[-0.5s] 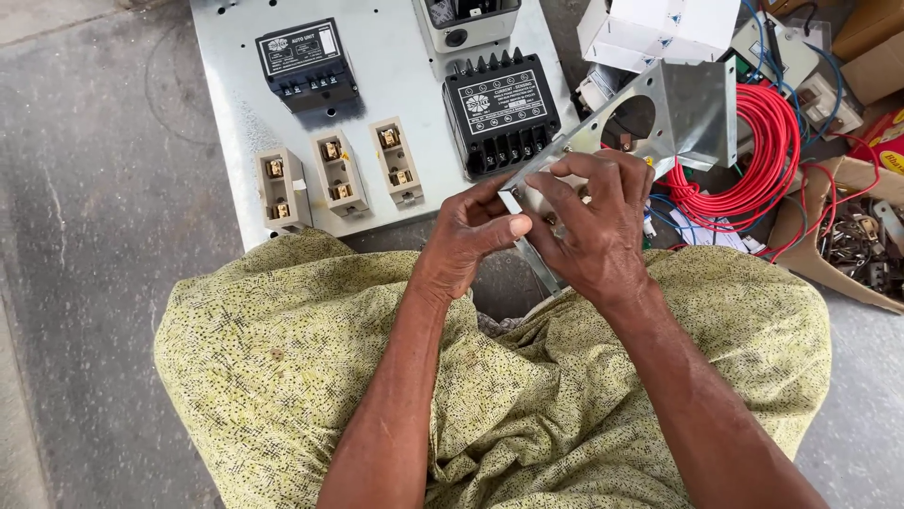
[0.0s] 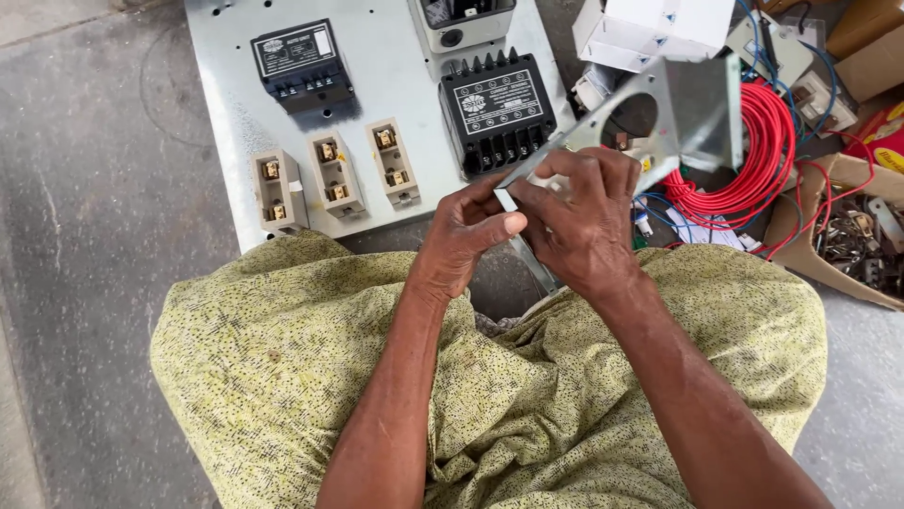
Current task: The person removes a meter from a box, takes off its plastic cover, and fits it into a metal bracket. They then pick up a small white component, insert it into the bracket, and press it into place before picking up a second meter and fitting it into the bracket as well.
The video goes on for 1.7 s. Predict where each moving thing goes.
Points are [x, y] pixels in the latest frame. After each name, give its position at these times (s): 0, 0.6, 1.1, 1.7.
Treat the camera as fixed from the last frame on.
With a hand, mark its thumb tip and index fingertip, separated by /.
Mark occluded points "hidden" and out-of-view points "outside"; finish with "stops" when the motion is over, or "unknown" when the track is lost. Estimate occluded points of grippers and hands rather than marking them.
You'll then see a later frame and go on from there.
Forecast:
galvanized metal bracket with a fitted meter: [624, 139] [614, 138] [601, 141] [525, 109]
left hand: [516, 226]/[518, 178] [516, 222]/[513, 173] [513, 221]/[503, 174] [456, 179]/[458, 153]
right hand: [528, 213]/[520, 191] [523, 206]/[513, 187] [518, 204]/[507, 185] [639, 156]/[636, 157]

